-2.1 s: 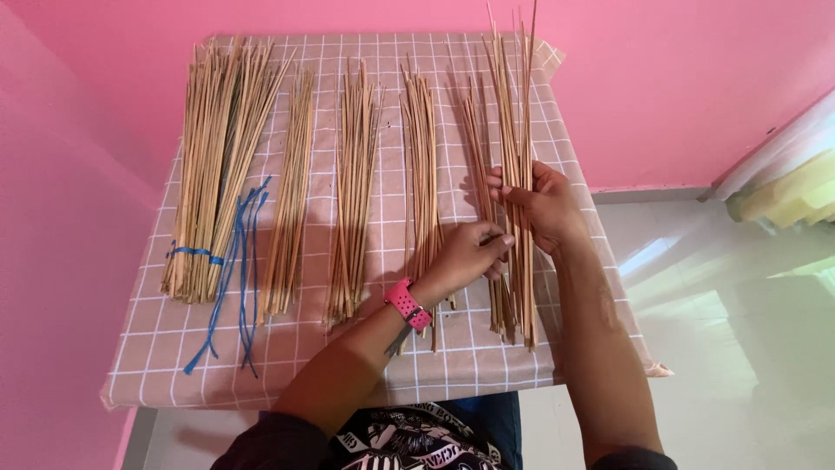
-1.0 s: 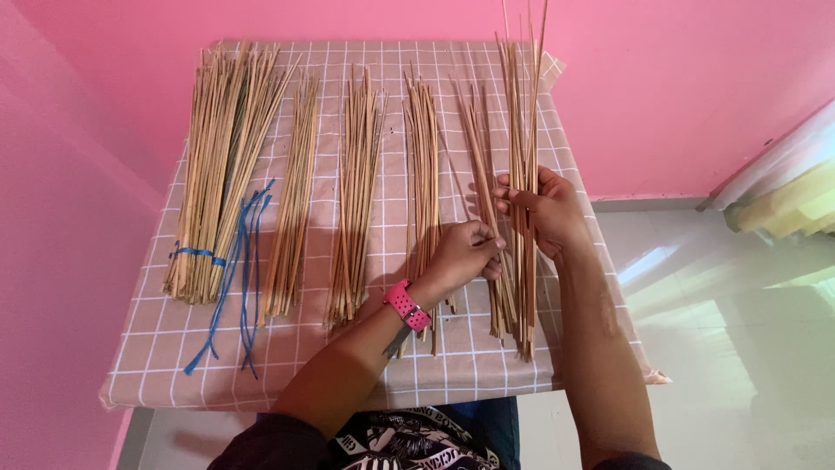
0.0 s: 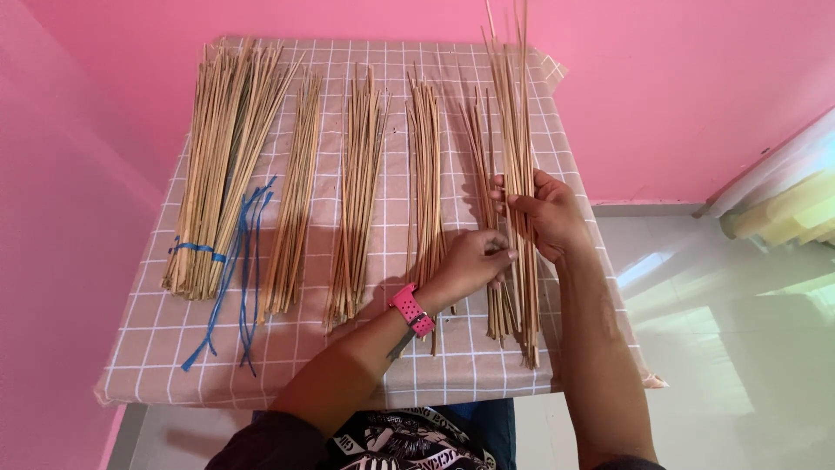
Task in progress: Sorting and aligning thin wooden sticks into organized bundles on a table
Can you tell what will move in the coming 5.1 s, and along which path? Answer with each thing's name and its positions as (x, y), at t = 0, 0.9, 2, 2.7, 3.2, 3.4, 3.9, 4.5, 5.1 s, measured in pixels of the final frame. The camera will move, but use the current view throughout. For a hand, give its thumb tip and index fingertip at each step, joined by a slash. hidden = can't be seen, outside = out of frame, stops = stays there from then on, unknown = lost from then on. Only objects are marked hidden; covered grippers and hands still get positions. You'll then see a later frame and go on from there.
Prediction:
left hand: (511, 253)/(509, 250) (485, 246)/(482, 235) (510, 244)/(512, 244) (502, 232)/(498, 233) (496, 228)/(494, 231) (488, 225)/(489, 228) (493, 243)/(475, 222) (509, 242)/(506, 235) (491, 231)/(485, 226)
right hand: (506, 201)/(509, 173) (517, 189)/(521, 175) (505, 189)/(507, 183) (499, 195)/(508, 189) (492, 196)/(506, 193) (506, 193)/(511, 185) (513, 201)/(518, 184) (496, 188)/(501, 184) (508, 185)/(508, 177)

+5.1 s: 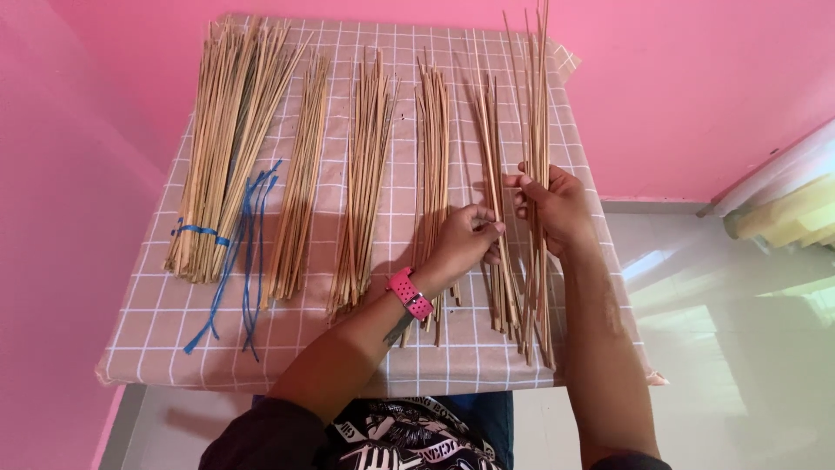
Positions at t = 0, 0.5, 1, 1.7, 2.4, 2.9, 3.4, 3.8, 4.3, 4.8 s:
bunch of thin wooden sticks: (538, 193) (537, 196) (531, 193) (521, 191) (538, 188) (552, 189) (600, 181) (615, 174) (643, 182) (604, 184)
single thin wooden stick: hidden hidden hidden hidden (535, 336) (538, 337) (554, 332) (536, 307) (477, 257) (482, 205)
left hand: (500, 222)/(494, 217) (505, 241)/(492, 220) (503, 223)/(499, 209) (511, 229)/(511, 228) (495, 229)/(496, 225) (510, 239)/(512, 234) (548, 331)/(558, 309) (541, 313)/(547, 292) (482, 262)/(479, 279) (478, 213)/(486, 214)
right hand: (520, 176)/(520, 168) (520, 184)/(524, 169) (514, 183)/(512, 161) (502, 184)/(503, 167) (524, 177)/(523, 164) (539, 172)/(537, 156) (597, 154)/(594, 140) (621, 140)/(620, 128) (658, 151)/(662, 151) (604, 151)/(600, 136)

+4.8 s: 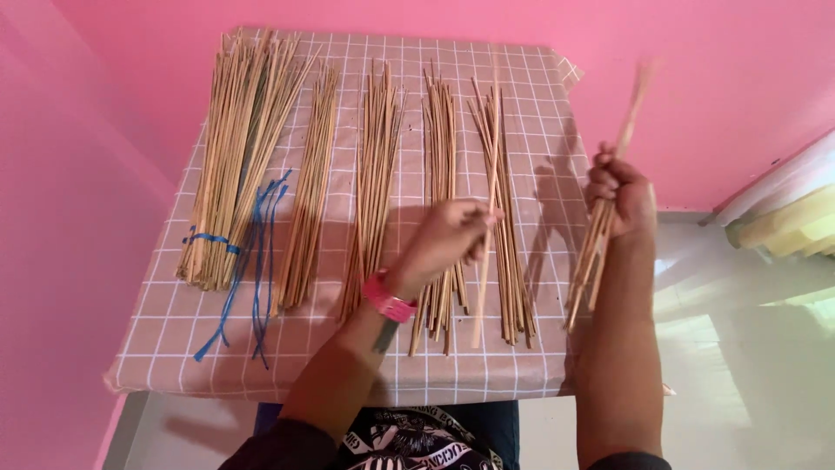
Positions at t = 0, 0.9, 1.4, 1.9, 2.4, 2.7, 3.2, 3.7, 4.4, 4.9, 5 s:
bunch of thin wooden sticks: (609, 193) (525, 196) (517, 193) (517, 192) (533, 190) (531, 192) (517, 195) (517, 196) (525, 193) stops
left hand: (487, 221)/(494, 222) (502, 226)/(505, 225) (517, 245)/(510, 234) (518, 241)/(515, 239) (508, 235)/(504, 236) (506, 244)/(502, 239) (508, 233)/(504, 227) (509, 233)/(506, 233) (509, 245)/(499, 232) (514, 239)/(515, 236) (516, 240)/(518, 238)
right hand: (609, 161)/(606, 146) (517, 180)/(509, 181) (509, 180)/(499, 176) (509, 182)/(500, 177) (525, 175)/(516, 175) (519, 178)/(511, 176) (510, 192)/(505, 178) (512, 193)/(509, 188) (510, 182)/(505, 176) stops

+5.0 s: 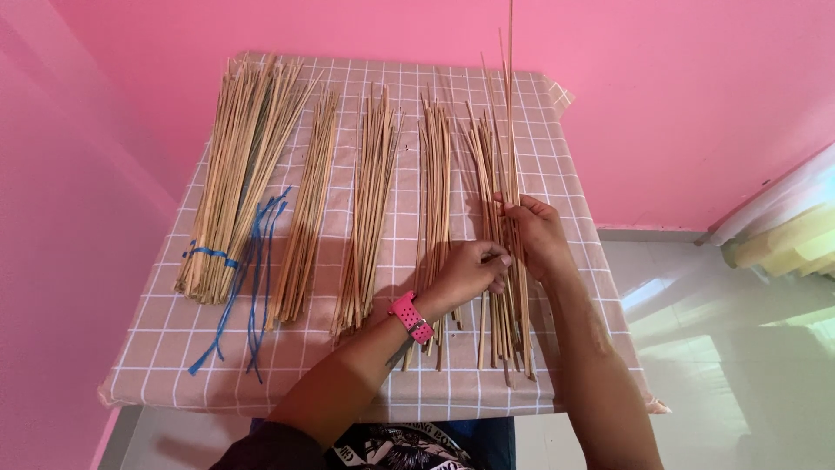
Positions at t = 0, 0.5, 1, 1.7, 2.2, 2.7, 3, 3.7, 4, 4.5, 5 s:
bunch of thin wooden sticks: (514, 211) (515, 211) (518, 211) (513, 213) (524, 208) (520, 208) (522, 208) stops
left hand: (508, 256)/(510, 255) (515, 263)/(512, 260) (508, 260)/(507, 253) (500, 247)/(497, 241) (496, 255)/(488, 240) (516, 261)/(518, 257) (510, 254)/(510, 254) (497, 250)/(494, 245) (501, 252)/(499, 244) (520, 271)/(518, 265) (511, 258)/(511, 254)
right hand: (503, 202)/(496, 197) (506, 203)/(501, 196) (511, 198)/(506, 197) (496, 213)/(500, 204) (519, 205)/(513, 188) (515, 203)/(508, 191) (516, 201)/(508, 189) (527, 198)/(522, 186) (525, 199)/(518, 187) stops

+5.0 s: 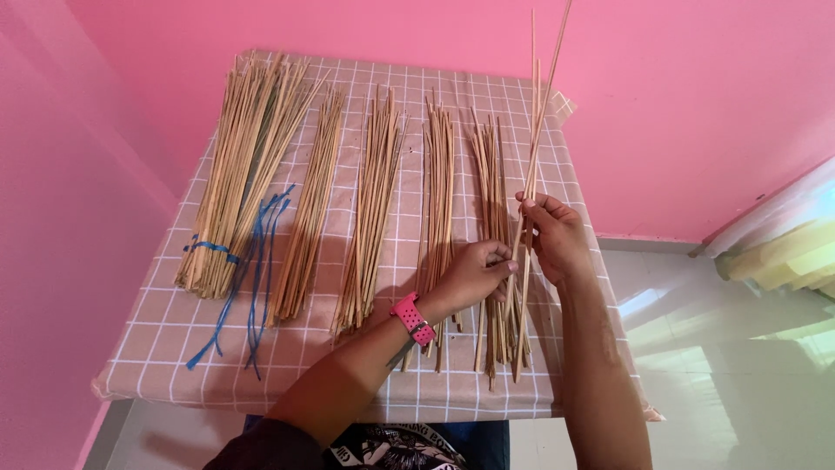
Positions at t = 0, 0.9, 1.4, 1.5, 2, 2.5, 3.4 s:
left hand: (513, 263)/(513, 259) (507, 270)/(498, 290) (521, 283)/(521, 287) (517, 273)/(518, 276) (508, 262)/(507, 267) (498, 272)/(498, 282) (523, 276)/(524, 273)

